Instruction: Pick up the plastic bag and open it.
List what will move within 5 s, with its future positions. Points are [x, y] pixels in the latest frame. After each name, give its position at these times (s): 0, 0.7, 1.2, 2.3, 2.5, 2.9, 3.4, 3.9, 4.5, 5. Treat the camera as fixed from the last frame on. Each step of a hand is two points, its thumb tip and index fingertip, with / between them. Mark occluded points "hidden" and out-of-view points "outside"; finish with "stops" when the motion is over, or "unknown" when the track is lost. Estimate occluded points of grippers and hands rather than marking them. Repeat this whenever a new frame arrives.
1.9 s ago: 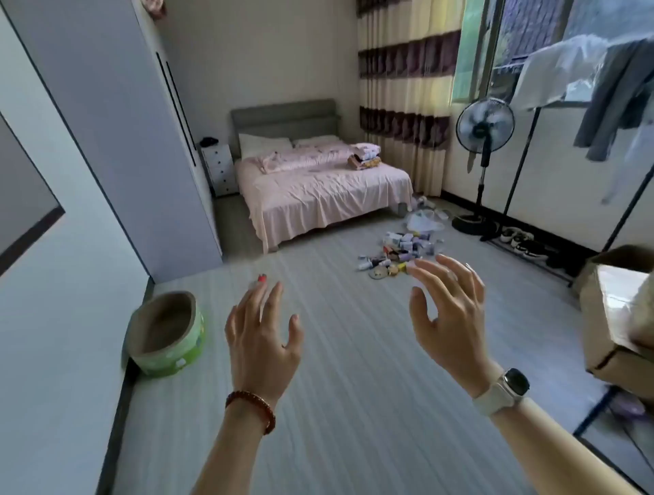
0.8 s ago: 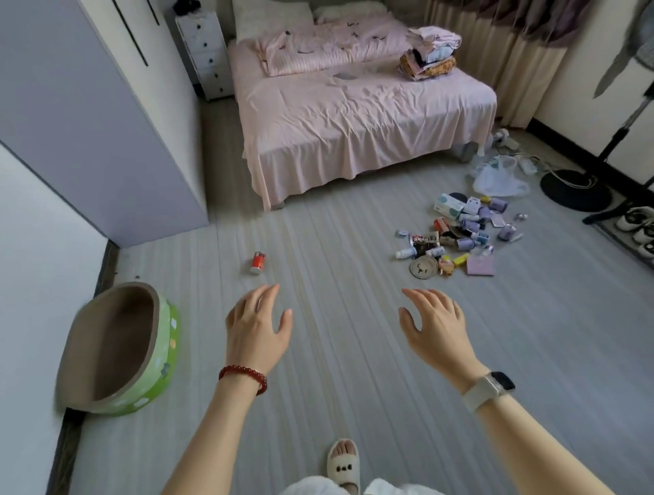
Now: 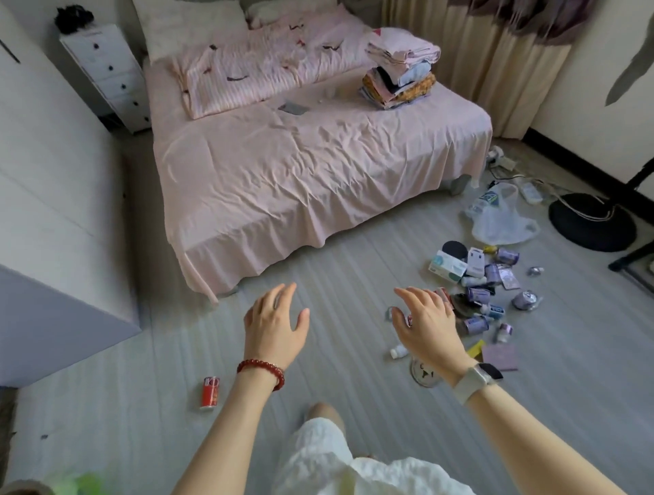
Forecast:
white plastic bag with blue logo: [501, 218] [501, 218] [501, 218] [501, 218] [496, 209] [504, 167] [549, 157] [542, 185] [511, 184] [478, 214]
left hand: [305, 308]/[292, 283] [395, 132]/[396, 123] [491, 78]/[494, 74] [497, 194]/[503, 191] [500, 190]/[494, 191] [523, 161]/[520, 160] [546, 149]/[546, 157] [547, 171]/[551, 168] [545, 187]/[541, 192] [488, 201]/[489, 202]
right hand: [392, 306]/[396, 286] [444, 152]/[454, 153] [530, 102]/[540, 107] [503, 203]/[507, 208] [506, 202]/[506, 207] [519, 170]/[520, 169] [544, 160]/[542, 162] [533, 185]/[533, 192] [534, 212]/[534, 214] [489, 239]/[488, 239]

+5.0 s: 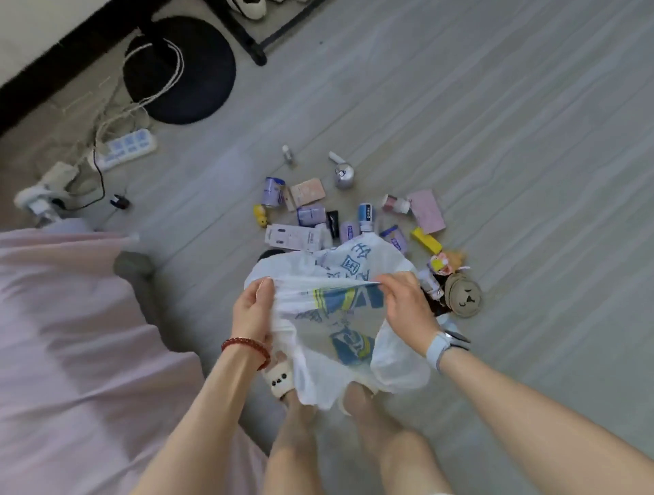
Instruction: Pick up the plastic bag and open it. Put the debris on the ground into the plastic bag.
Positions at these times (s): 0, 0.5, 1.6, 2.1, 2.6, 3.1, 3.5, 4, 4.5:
white plastic bag with blue logo: [337, 316] [296, 361] [274, 323] [272, 323] [269, 330] [294, 316] [304, 309] stops
white and teal box: [311, 282] [311, 282] [311, 282] [320, 266] [257, 289] [289, 310] [294, 313] stops
black round mat: [272, 255] [272, 255] [272, 255] [272, 255] [272, 255] [272, 255] [272, 255] [269, 270] [258, 296]
left hand: [272, 280]/[284, 285] [244, 325]/[246, 340] [265, 307]/[253, 285] [267, 296]/[257, 277] [234, 299]/[220, 294] [244, 307]/[245, 304] [248, 262]/[236, 257] [265, 263]/[254, 256] [248, 274]/[247, 269]
right hand: [383, 280]/[371, 276] [304, 316]/[306, 321] [297, 284]/[287, 272] [322, 275]/[303, 254] [260, 297]/[263, 256] [287, 326]/[279, 299] [293, 251]/[288, 234] [294, 243]/[294, 231] [291, 246]/[290, 236]

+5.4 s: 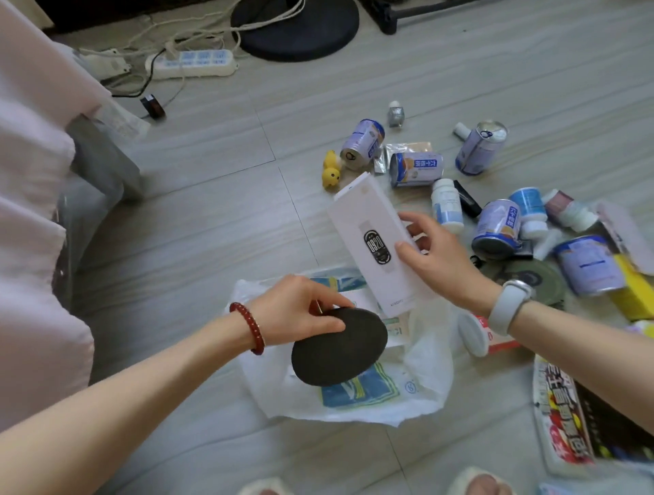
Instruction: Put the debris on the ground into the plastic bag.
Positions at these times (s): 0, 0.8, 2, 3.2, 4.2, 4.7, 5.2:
white plastic bag with blue logo: [345, 352] [340, 356] [321, 340] [327, 325] [315, 327] [326, 313] [336, 314]
white and teal box: [373, 314] [373, 314] [326, 317] [339, 314] stops
black round mat: [339, 346] [338, 365] stops
long white box: [375, 245] [299, 332] [288, 335] stops
pink patterned tube: [373, 224] [373, 224] [373, 224] [332, 248] [317, 280] [317, 280] hidden
white bottle with pale blue label: [447, 206] [447, 206] [447, 206] [415, 215] [327, 260] stops
red and white can: [488, 333] [488, 333] [488, 333] [488, 333] [488, 333] [488, 333] [522, 329]
left hand: [345, 322]/[355, 307] [245, 263]/[252, 263] [251, 249]/[248, 249] [328, 254]/[326, 249] [301, 237]/[299, 244] [317, 197]/[312, 197] [519, 294]/[498, 270]
right hand: [394, 239]/[389, 210] [298, 319]/[311, 299] [317, 314]/[306, 288] [416, 224]/[427, 204] [361, 268]/[357, 238] [387, 237]/[383, 227] [574, 295]/[576, 288]

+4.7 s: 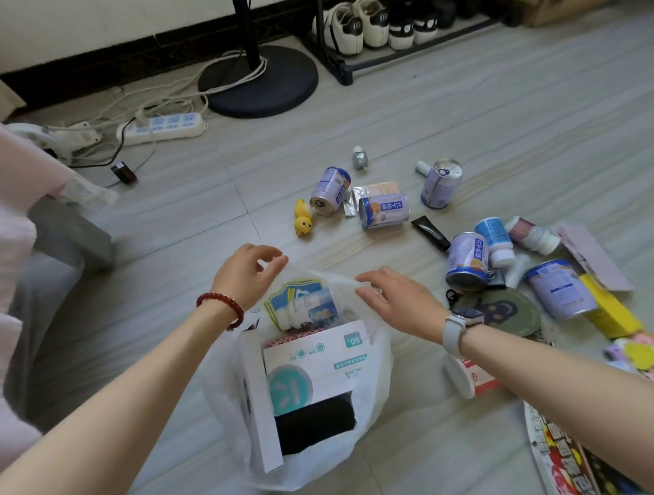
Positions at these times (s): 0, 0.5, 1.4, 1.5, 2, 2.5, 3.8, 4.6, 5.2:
white plastic bag with blue logo: [301, 378] [309, 379] [309, 379] [309, 379] [309, 379] [309, 379] [301, 391] [293, 373] [288, 367]
red and white can: [472, 374] [509, 369] [431, 308] [380, 295] [291, 309] [321, 315] stops
green coaster with teapot picture: [501, 313] [494, 312] [472, 249] [438, 235] [372, 255] [340, 265] [291, 316] [245, 343] hidden
left hand: [284, 254]/[281, 253] [493, 331]/[471, 306] [423, 340]/[406, 281] [378, 328]/[355, 276] [295, 326]/[283, 287] [278, 297]/[258, 274] [227, 325]/[220, 321] [182, 305]/[192, 301] [313, 255]/[311, 241]
right hand: [358, 286]/[355, 275] [548, 324]/[549, 315] [519, 253]/[527, 246] [488, 237]/[493, 233] [398, 239]/[398, 238] [370, 252]/[368, 248] [306, 293]/[297, 280] [251, 325]/[244, 302] [378, 276]/[364, 261]

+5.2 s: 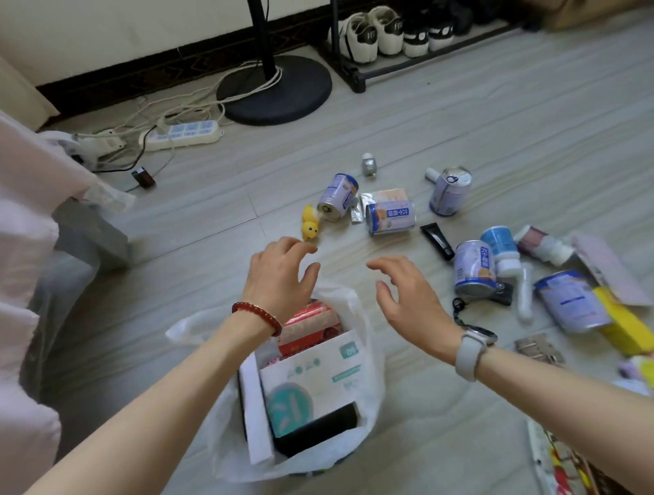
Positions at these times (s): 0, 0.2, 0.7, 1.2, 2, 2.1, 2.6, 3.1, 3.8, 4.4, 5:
white plastic bag with blue logo: [291, 383] [291, 383] [291, 383] [291, 383] [291, 383] [291, 383] [291, 383] [294, 375] [299, 369] [342, 293] [351, 320]
purple can: [474, 268] [474, 268] [483, 263] [471, 251] [305, 328] [306, 327] [289, 336] [289, 336] [289, 336] [289, 336] hidden
black ring keychain with tag: [478, 335] [478, 335] [473, 330] [555, 298] [405, 256] [398, 259] [300, 274] [258, 280] hidden hidden hidden
left hand: [315, 260]/[314, 246] [414, 269]/[410, 253] [490, 259]/[460, 256] [475, 264]/[456, 240] [296, 348]/[306, 297] [301, 345]/[304, 292] [248, 303]/[227, 286] [209, 271]/[213, 277] [210, 278]/[215, 286] [218, 174]/[229, 183] [253, 262]/[247, 244]
right hand: [378, 283]/[366, 267] [473, 287]/[468, 273] [464, 363]/[483, 344] [543, 299]/[543, 296] [391, 256]/[391, 254] [385, 258]/[384, 258] [290, 277]/[290, 276] [254, 275]/[259, 277] [360, 296]/[366, 312] [481, 185]/[466, 197] [456, 283]/[445, 245]

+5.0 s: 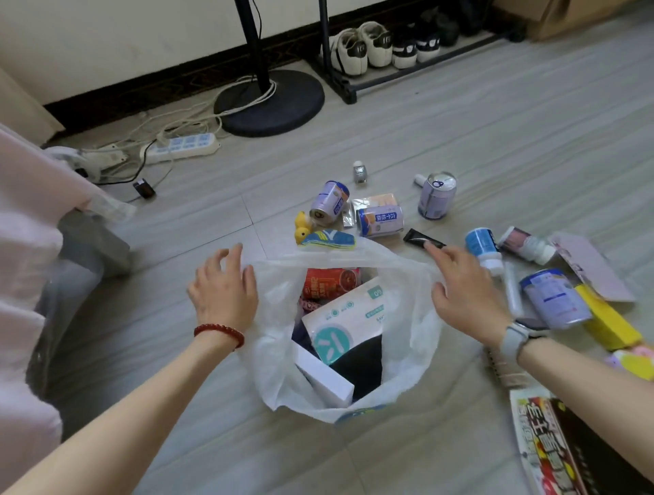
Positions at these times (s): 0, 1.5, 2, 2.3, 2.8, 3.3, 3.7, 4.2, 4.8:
white plastic bag with blue logo: [342, 327] [342, 327] [342, 327] [342, 327] [329, 335] [331, 332] [333, 329] [285, 318] [285, 318]
beige hair claw clip: [508, 369] [522, 369] [513, 274] [352, 279] [329, 275] [308, 271] [308, 271] [308, 271] hidden
white bottle with printed label: hidden [622, 394] [563, 328] [450, 286] [322, 286] [320, 292] [321, 290] [321, 290] hidden
left hand: [243, 265]/[238, 248] [501, 365]/[539, 352] [512, 294]/[496, 251] [344, 290]/[337, 256] [278, 264]/[272, 261] [281, 259]/[284, 272] [291, 254]/[281, 242] [529, 360]/[520, 340] [584, 429]/[561, 388]
right hand: [436, 282]/[426, 246] [593, 409]/[630, 369] [548, 345]/[567, 304] [439, 301]/[448, 260] [323, 299]/[325, 265] [347, 300]/[330, 281] [349, 311]/[338, 292] [619, 374]/[605, 349] outside

